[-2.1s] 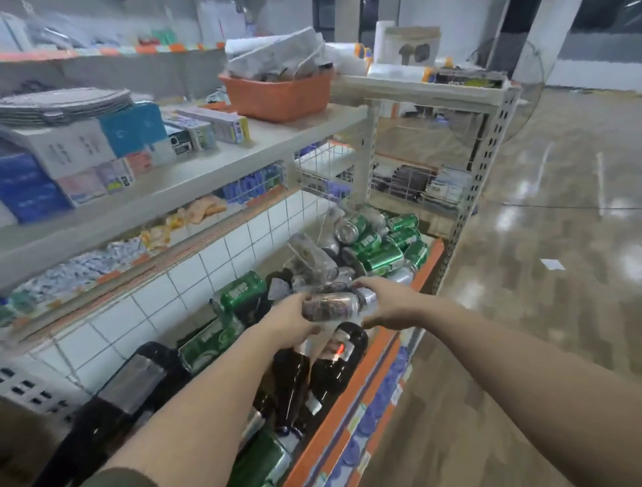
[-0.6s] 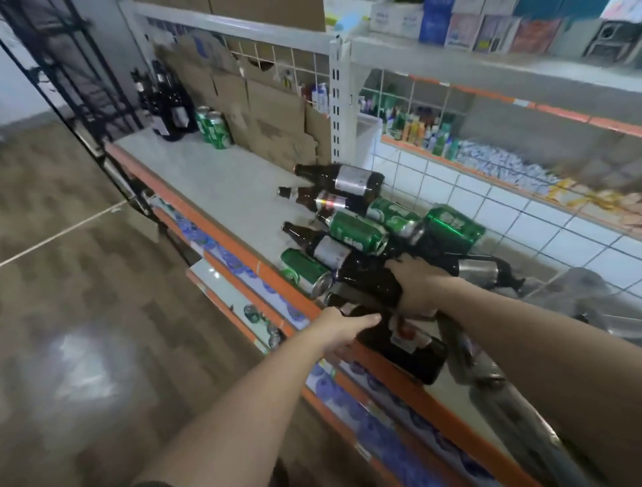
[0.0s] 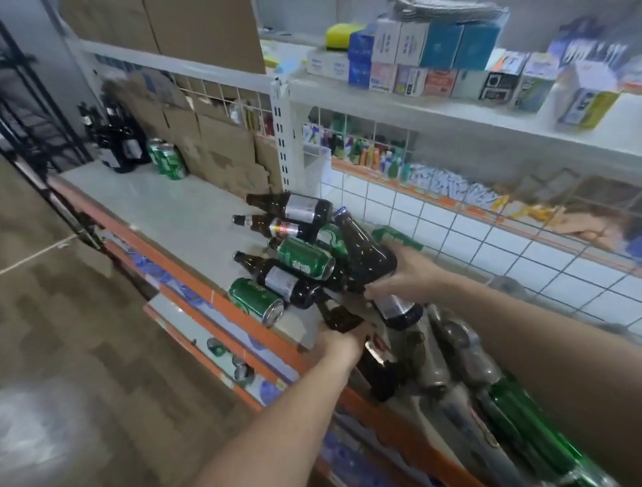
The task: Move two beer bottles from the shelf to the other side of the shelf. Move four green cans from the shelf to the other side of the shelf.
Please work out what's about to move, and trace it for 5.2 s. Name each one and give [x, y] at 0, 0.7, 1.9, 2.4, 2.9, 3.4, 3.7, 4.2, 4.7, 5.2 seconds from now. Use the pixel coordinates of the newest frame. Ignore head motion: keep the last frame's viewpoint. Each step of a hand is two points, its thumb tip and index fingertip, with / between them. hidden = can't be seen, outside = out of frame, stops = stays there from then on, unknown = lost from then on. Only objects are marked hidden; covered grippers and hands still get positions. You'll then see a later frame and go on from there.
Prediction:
purple-capped beer bottle with red label: [367, 351] [92, 197] [39, 137] [82, 143] [84, 145] [81, 143] [76, 147] stops
purple-capped beer bottle with white label: [375, 269] [204, 161] [82, 136] [86, 149] [85, 148] [94, 154] [88, 152] stops
left hand: [363, 324]/[341, 330] [104, 170]/[71, 168] [47, 140]/[36, 126] [74, 149]/[81, 143] [71, 155]/[80, 145] [70, 155]/[78, 142] [46, 112]/[41, 95] [45, 128]/[71, 114] [63, 227]/[117, 204] [217, 217]/[248, 203]
right hand: [367, 291]/[374, 248] [176, 186]/[202, 155] [62, 150]/[85, 134] [69, 160]/[88, 151] [74, 160]/[85, 149] [77, 167]/[95, 156] [58, 143]/[92, 129] [58, 151]/[91, 130] [17, 289]/[64, 278] [200, 255]/[252, 237]

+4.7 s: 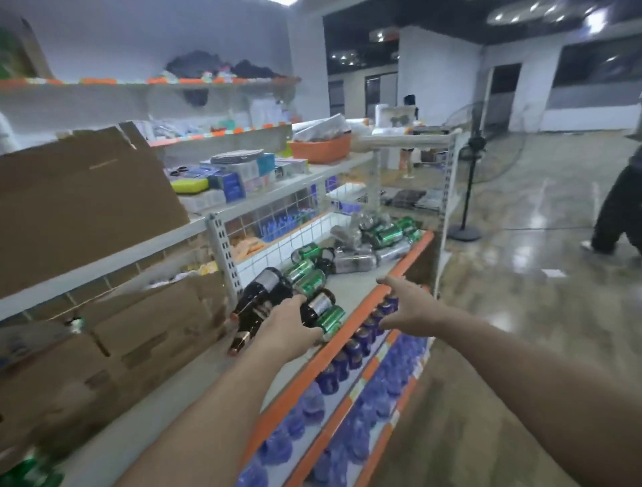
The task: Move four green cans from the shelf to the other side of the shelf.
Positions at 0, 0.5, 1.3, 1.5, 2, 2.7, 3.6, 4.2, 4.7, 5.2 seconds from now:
green can: [310, 283] [310, 283] [310, 283] [312, 278] [297, 272] [278, 292] [260, 265] [159, 351] outside outside
green can: [299, 271] [299, 271] [294, 268] [295, 270] [299, 259] [296, 244] [288, 240] [207, 303] [47, 466] [45, 476]
left hand: [322, 327]/[305, 295] [297, 284]/[287, 271] [304, 276]/[285, 269] [322, 278]/[309, 272] [310, 268]/[294, 266] [292, 280]/[277, 279] [275, 253]/[258, 254] [180, 333]/[166, 337] outside outside
right hand: [382, 325]/[380, 280] [338, 276]/[338, 246] [303, 265]/[293, 265] [305, 267]/[296, 267] [308, 264]/[290, 257] [298, 251]/[290, 239] [282, 240]/[280, 238] [197, 317]/[192, 313] outside/[21, 466] outside

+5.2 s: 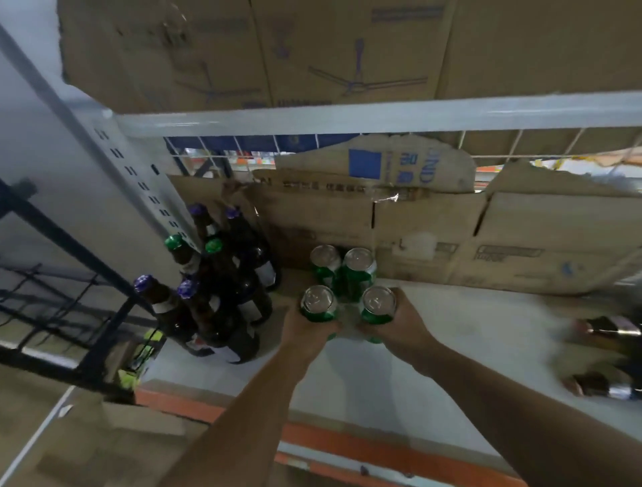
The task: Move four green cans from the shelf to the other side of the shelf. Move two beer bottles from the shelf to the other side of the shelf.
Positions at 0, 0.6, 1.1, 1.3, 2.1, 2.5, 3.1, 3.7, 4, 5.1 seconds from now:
green can: [377, 312] [356, 302] stops
orange-capped beer bottle: [612, 384] [612, 384] [612, 384] [612, 384] [612, 384] outside [571, 335] [525, 319] [508, 316] [460, 298]
orange-capped beer bottle: [614, 329] [614, 329] [614, 329] [614, 329] outside [603, 320] [637, 293] [594, 300] [570, 308] [579, 317]
left hand: [345, 333]/[330, 306] [334, 324]/[323, 303] [335, 331]/[326, 301] [332, 330]/[315, 323] outside outside [612, 329]/[578, 327] [582, 349]/[531, 307] [563, 341]/[523, 306] [501, 335]/[467, 298]
right hand: [364, 334]/[366, 309] [333, 327]/[358, 304] [333, 338]/[356, 308] [346, 341]/[385, 305] outside [635, 333]/[633, 319] outside/[641, 265] [596, 335]/[597, 287] [564, 339]/[564, 297] [546, 350]/[573, 305]

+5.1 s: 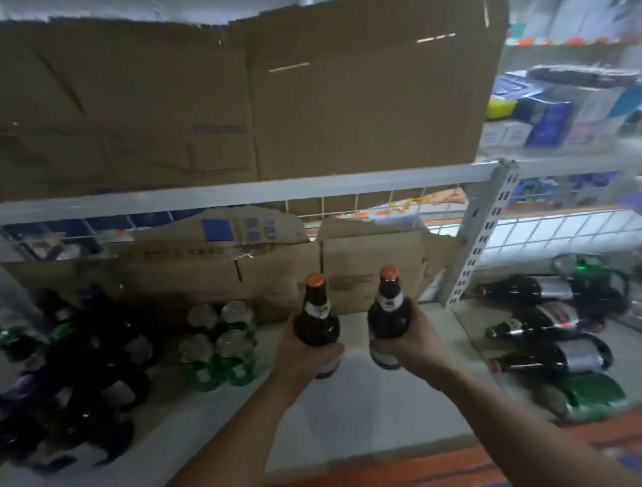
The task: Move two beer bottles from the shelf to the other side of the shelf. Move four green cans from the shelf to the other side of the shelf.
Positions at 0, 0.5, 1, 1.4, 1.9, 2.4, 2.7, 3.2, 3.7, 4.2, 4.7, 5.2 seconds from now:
orange-capped beer bottle: [317, 325] [297, 313] [298, 303] stops
orange-capped beer bottle: [388, 318] [337, 304] stops
left hand: [345, 347]/[324, 324] [327, 325]/[297, 305] [328, 315]/[294, 298] [320, 328]/[290, 306] [480, 369]/[455, 336] outside outside outside outside outside outside outside
right hand: [373, 349]/[384, 311] [326, 328]/[325, 304] [321, 326]/[340, 296] [340, 336]/[364, 295] [489, 354]/[503, 315] outside outside outside outside outside outside outside

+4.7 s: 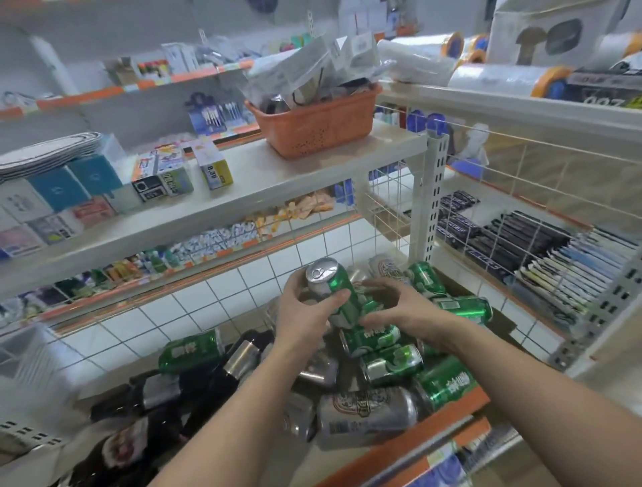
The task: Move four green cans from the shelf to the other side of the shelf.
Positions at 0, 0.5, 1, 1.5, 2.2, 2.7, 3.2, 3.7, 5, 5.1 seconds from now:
green can: [333, 292] [295, 303] [205, 331] outside hidden outside outside outside outside outside
green can: [369, 304] [356, 311] [300, 298] outside outside outside outside outside outside outside
left hand: [348, 293]/[320, 269] [310, 292]/[283, 275] [224, 313]/[199, 300] outside outside outside outside outside outside outside
right hand: [360, 325]/[361, 286] [367, 334]/[343, 283] [283, 308]/[296, 279] outside outside outside outside outside outside outside

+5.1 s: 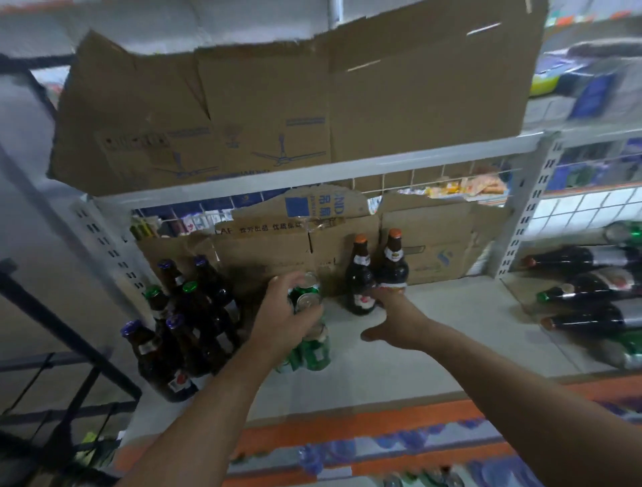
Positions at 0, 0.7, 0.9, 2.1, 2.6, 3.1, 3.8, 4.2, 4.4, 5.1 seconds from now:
green can: hidden hidden hidden outside outside outside outside [484, 391] [381, 408] [288, 377]
green can: hidden hidden hidden outside outside outside outside [543, 312] [453, 333] [338, 364]
left hand: [321, 304]/[309, 278] outside outside outside outside outside outside [519, 373]/[456, 363] [411, 396]/[365, 382] [308, 397]/[290, 367]
right hand: [358, 342]/[360, 297] outside outside outside outside outside outside [540, 346]/[510, 298] [444, 358]/[424, 318] [329, 388]/[336, 364]

